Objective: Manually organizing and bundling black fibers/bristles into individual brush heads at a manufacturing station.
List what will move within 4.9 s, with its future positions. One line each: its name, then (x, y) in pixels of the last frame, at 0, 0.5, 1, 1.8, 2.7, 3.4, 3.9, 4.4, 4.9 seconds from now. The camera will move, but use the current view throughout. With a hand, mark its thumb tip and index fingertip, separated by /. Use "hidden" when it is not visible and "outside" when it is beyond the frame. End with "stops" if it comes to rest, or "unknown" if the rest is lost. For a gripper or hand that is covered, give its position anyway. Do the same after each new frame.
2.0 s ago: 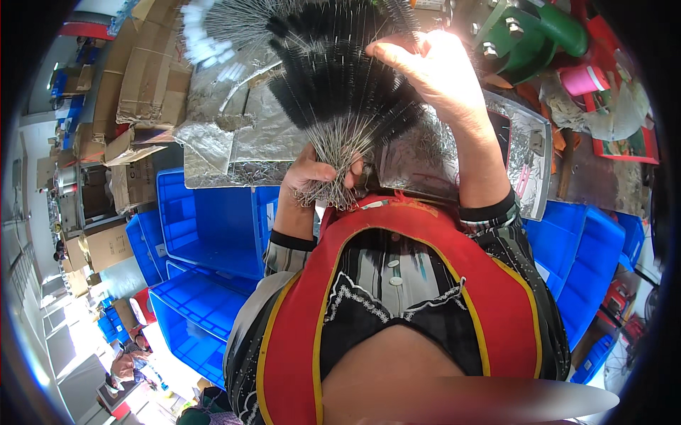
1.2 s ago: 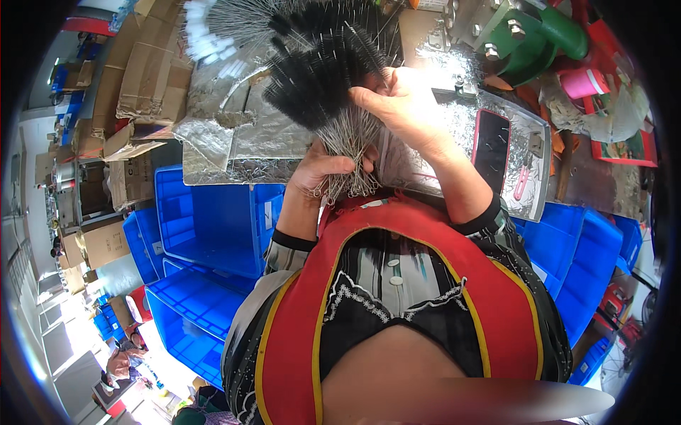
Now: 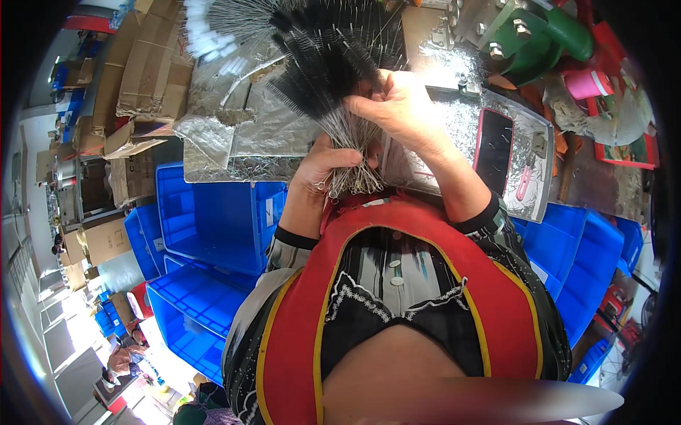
large bundle of black wire-handled brushes: (336, 104) (327, 105) (331, 95) (256, 92) (267, 85) (278, 84) (284, 86) (284, 80) (288, 74)
small bunch of black wire-handled brushes: hidden hidden hidden hidden (344, 80) (378, 68) (365, 89) (374, 89) (367, 85)
left hand: (361, 157)/(370, 122) (358, 168)/(371, 133) (344, 159)/(361, 125) (277, 146)/(288, 123) (286, 146)/(300, 118) (285, 147)/(306, 121) (307, 147)/(316, 113) (304, 144)/(314, 117) (312, 139)/(316, 108)
right hand: (352, 102)/(351, 91) (350, 100)/(343, 87) (363, 31)/(360, 33) outside (335, 53)/(330, 66) (364, 36)/(361, 54) (328, 71)/(330, 68) (343, 65)/(350, 66) (334, 76)/(341, 74)

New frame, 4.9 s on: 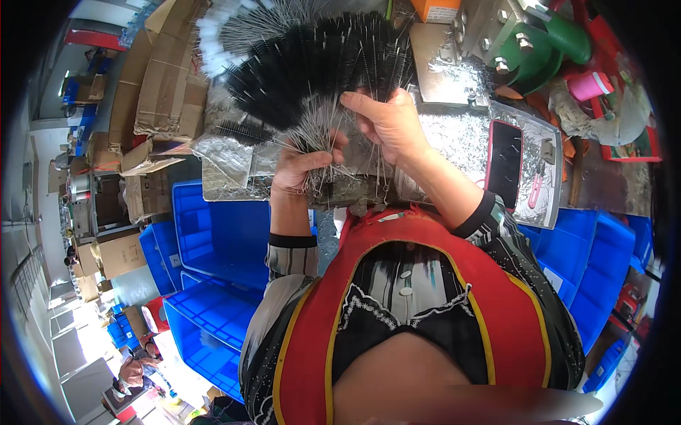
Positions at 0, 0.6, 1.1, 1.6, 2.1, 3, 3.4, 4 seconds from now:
large bundle of black wire-handled brushes: (303, 98) (301, 96) (301, 91) (311, 94) (307, 90) (267, 102) (275, 102) (297, 104)
small bunch of black wire-handled brushes: (379, 106) (383, 102) (377, 98) (391, 87) (394, 73) (407, 80) (371, 98) (379, 95)
left hand: (329, 160)/(331, 130) (338, 156)/(335, 124) (341, 157)/(336, 122) (343, 161)/(341, 131) (340, 157)/(338, 131) (298, 162)/(299, 137) (309, 165)/(311, 133) (325, 169)/(316, 124)
right hand: (348, 99)/(354, 96) (358, 89)/(360, 86) (344, 85)/(347, 81) (374, 60)/(372, 59) (378, 55)/(380, 67) (393, 48)/(386, 55) (353, 86)/(355, 86) (351, 89)/(352, 89)

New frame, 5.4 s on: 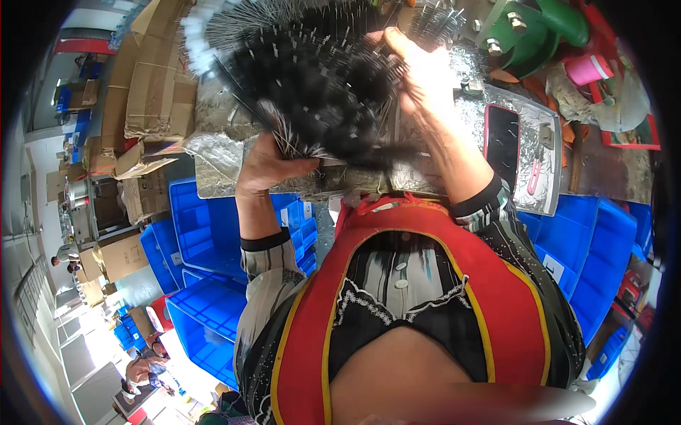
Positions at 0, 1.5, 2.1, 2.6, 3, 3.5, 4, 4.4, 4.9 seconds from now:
large bundle of black wire-handled brushes: (314, 101) (232, 120) stops
small bunch of black wire-handled brushes: (410, 69) (328, 67) (278, 116) (288, 101) (360, 105) (375, 95) (397, 77) (386, 57) (392, 49)
cloth-wrapped machine lever with pink spool: (591, 101) (591, 101) (591, 101) (591, 101) (591, 101) (591, 101) (591, 101) (591, 101) (610, 106)
left hand: (316, 162)/(314, 121) (287, 133)/(230, 95) (297, 128)/(293, 124) (308, 125)/(326, 128) (353, 138)/(367, 164) (330, 107)/(357, 110) (369, 73)/(380, 60) (383, 46)/(392, 39) (393, 38)/(400, 33)
right hand: (390, 32)/(379, 33) (314, 46)/(301, 56) (265, 93)/(254, 75) (305, 93)/(300, 57) (355, 84)/(352, 74) (403, 53)/(392, 48) (431, 76)/(427, 68) (574, 119)/(580, 117) (609, 87)/(605, 97)

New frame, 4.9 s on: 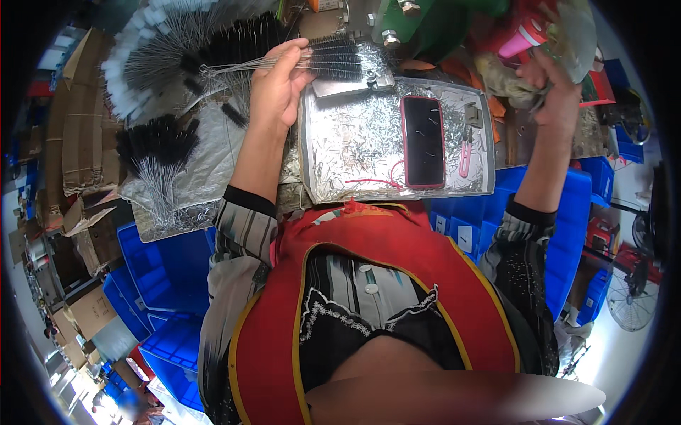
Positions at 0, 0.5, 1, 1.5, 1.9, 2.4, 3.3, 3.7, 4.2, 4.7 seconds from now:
right hand: (537, 53)/(534, 64) (541, 49)/(540, 61) (532, 56)/(529, 67) (544, 52)/(540, 64) (534, 52)/(538, 72) (542, 48)/(544, 63) (537, 53)/(535, 66) (548, 44)/(543, 52) (549, 44)/(545, 52) (543, 46)/(546, 62)

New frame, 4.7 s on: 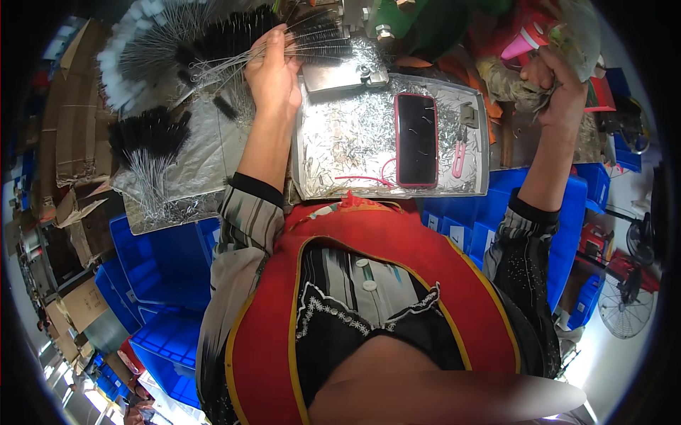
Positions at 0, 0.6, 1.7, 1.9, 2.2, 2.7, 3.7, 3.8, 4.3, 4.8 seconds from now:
left hand: (279, 31)/(286, 27) (281, 26)/(286, 24) (268, 26)/(278, 23) (269, 27)/(277, 24) (261, 30)/(272, 27) (265, 28)/(274, 25) (264, 25)/(275, 22) (264, 25)/(274, 22) (286, 19)/(288, 20) (276, 20)/(280, 22)
right hand: (546, 51)/(548, 67) (548, 54)/(539, 56) (547, 54)/(545, 68) (527, 63)/(524, 72) (548, 45)/(550, 59) (550, 49)/(542, 55) (546, 51)/(540, 59) (543, 55)/(540, 69) stops

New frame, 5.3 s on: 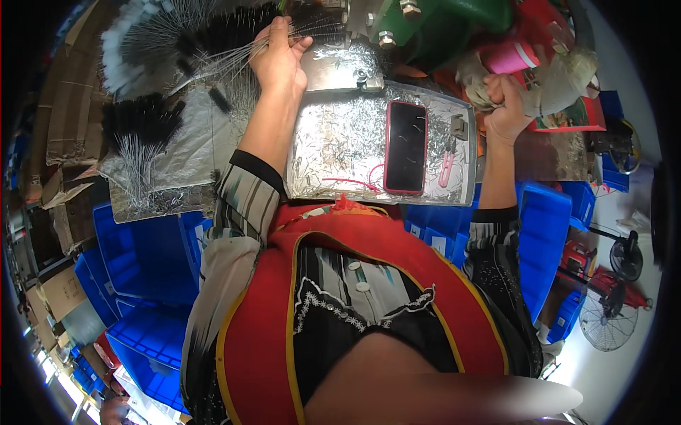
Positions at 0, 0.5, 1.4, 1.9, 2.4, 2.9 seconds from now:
cloth-wrapped machine lever with pink spool: (516, 87) (516, 91) (532, 87) (533, 89) (531, 86) (530, 83)
left hand: (281, 20)/(285, 22) (261, 25)/(266, 25) unknown
right hand: (509, 78)/(509, 88) (509, 81)/(507, 91) (541, 68)/(541, 82) (542, 72)/(539, 81) (541, 70)/(537, 78) (543, 67)/(534, 69)

